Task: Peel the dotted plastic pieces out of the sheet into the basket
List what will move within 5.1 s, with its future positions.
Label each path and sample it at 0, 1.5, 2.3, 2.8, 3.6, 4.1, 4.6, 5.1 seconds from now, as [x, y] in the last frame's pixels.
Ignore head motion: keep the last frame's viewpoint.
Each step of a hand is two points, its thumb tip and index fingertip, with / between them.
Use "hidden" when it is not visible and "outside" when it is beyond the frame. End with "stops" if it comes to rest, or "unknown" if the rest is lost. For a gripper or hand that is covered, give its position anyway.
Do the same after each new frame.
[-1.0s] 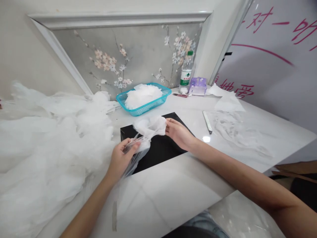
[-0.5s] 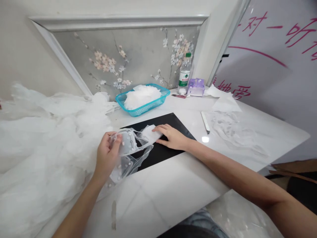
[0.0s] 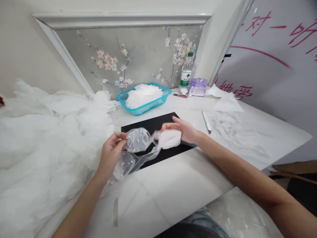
translucent dotted plastic sheet: [141, 149] [153, 159] [150, 162] [146, 163] [149, 163] [151, 161] [153, 160] [150, 166]
white pen-shaped craft knife: [207, 122] [176, 118] [161, 143] [154, 155] [161, 153] [169, 146] [172, 137] [175, 129]
small dotted plastic piece: [138, 139] [144, 139] [144, 138] [146, 139] [145, 138] [145, 138] [143, 139] [143, 141]
left hand: [129, 139]/[128, 137] [143, 148]/[139, 131] [144, 149]/[139, 131] [144, 149]/[141, 132] [146, 148]/[140, 131] [144, 147]/[140, 131] [142, 146]/[134, 130] [146, 147]/[141, 138]
right hand: [168, 119]/[164, 133] [177, 122]/[175, 120] [155, 147]/[158, 148] [151, 155]/[149, 158] [157, 153]/[151, 155] [164, 150]/[166, 153] [172, 130]/[163, 128] [148, 151]/[141, 139]

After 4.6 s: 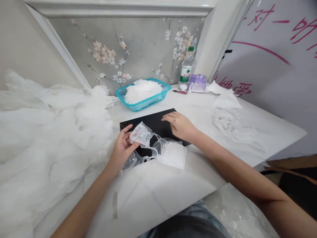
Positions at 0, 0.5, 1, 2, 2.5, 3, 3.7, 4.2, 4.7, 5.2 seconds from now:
translucent dotted plastic sheet: [151, 155] [148, 161] [145, 163] [151, 159] [151, 160] [152, 158] [151, 159] [148, 156] [143, 141] [147, 138]
white pen-shaped craft knife: [171, 132] [174, 124] stops
small dotted plastic piece: [142, 134] [142, 136] [146, 134] [144, 135] [145, 136] [158, 124] [152, 117] stops
left hand: [141, 141]/[132, 125] [144, 143]/[140, 134] [145, 141]/[141, 133] [148, 144]/[144, 137] [150, 147]/[145, 139] [147, 150]/[146, 145] [142, 140]/[137, 146] [125, 141]/[117, 137] [114, 137]/[113, 133] [139, 141]/[140, 138]
right hand: [171, 126]/[161, 124] [147, 146]/[139, 134] [146, 156]/[144, 151] [149, 146]/[145, 141] [151, 141]/[148, 142] [168, 115]/[166, 116] [162, 127]/[158, 120] [167, 143]/[168, 145] [171, 122]/[173, 121] [176, 105]/[177, 108]

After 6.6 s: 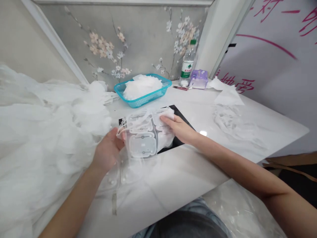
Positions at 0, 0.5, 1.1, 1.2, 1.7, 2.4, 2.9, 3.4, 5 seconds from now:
translucent dotted plastic sheet: [143, 140] [143, 147] [139, 145] [141, 152] [135, 153] [157, 176] [145, 150] [147, 151] [149, 150]
right hand: [161, 118]/[158, 120] [165, 124]/[164, 123] [158, 127]/[152, 115] [159, 125]/[153, 115] [163, 143]/[162, 142] [157, 125]/[146, 130] [165, 129]/[165, 133] [169, 130]/[167, 123] [168, 116]/[171, 116]

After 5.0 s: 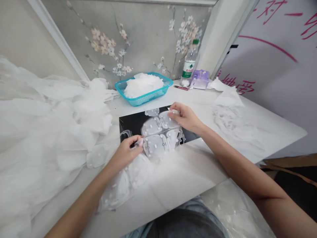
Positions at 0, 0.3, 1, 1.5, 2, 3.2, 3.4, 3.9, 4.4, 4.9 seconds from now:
white pen-shaped craft knife: [172, 112] [172, 112] [172, 112] [172, 112] [178, 117] [170, 123] [167, 126] [164, 128] [159, 127] [163, 121]
left hand: [143, 148]/[141, 147] [134, 139]/[133, 129] [144, 141]/[145, 137] [149, 145]/[153, 140] [148, 150]/[151, 136] [148, 152]/[151, 138] stops

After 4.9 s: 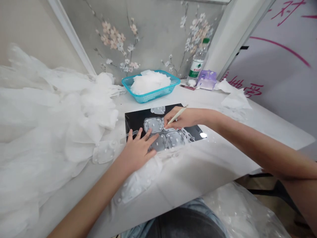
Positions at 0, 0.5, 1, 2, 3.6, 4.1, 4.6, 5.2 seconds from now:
translucent dotted plastic sheet: [157, 149] [157, 149] [157, 149] [157, 149] [152, 145] stops
white pen-shaped craft knife: [176, 116] [175, 115] [174, 116] [185, 116] [184, 122] [176, 133] [180, 133] [184, 128]
left hand: [154, 149]/[158, 135] [155, 148]/[158, 135] [153, 149]/[156, 135] [156, 147]/[164, 136] [152, 140]/[146, 150] [151, 148]/[150, 141] [151, 149]/[150, 140] [151, 148]/[156, 139]
right hand: [166, 129]/[169, 131] [166, 128]/[167, 129] [163, 127]/[163, 129] [174, 126]/[173, 127] [167, 134]/[166, 135] [162, 145]/[159, 146] [167, 143]/[167, 148] [170, 142]/[168, 144]

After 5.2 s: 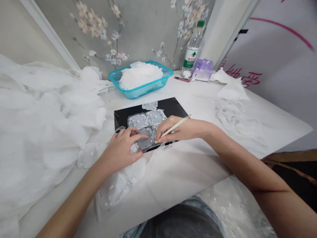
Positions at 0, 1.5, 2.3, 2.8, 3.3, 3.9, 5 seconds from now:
translucent dotted plastic sheet: [143, 145] [138, 135] [137, 136] [140, 137] [139, 145] [135, 148] [136, 149]
white pen-shaped craft knife: [173, 128] [175, 124] [169, 127] [186, 104] [181, 115] stops
left hand: [141, 150]/[147, 139] [162, 155]/[156, 144] [160, 155]/[153, 148] [154, 149]/[152, 140] [132, 137]/[127, 130] [128, 132]/[121, 125] [134, 133]/[133, 138]
right hand: [159, 143]/[157, 145] [162, 140]/[161, 142] [159, 141]/[159, 145] [166, 117]/[164, 118] [172, 109]/[165, 106] [137, 128]/[137, 128] [134, 122]/[134, 123]

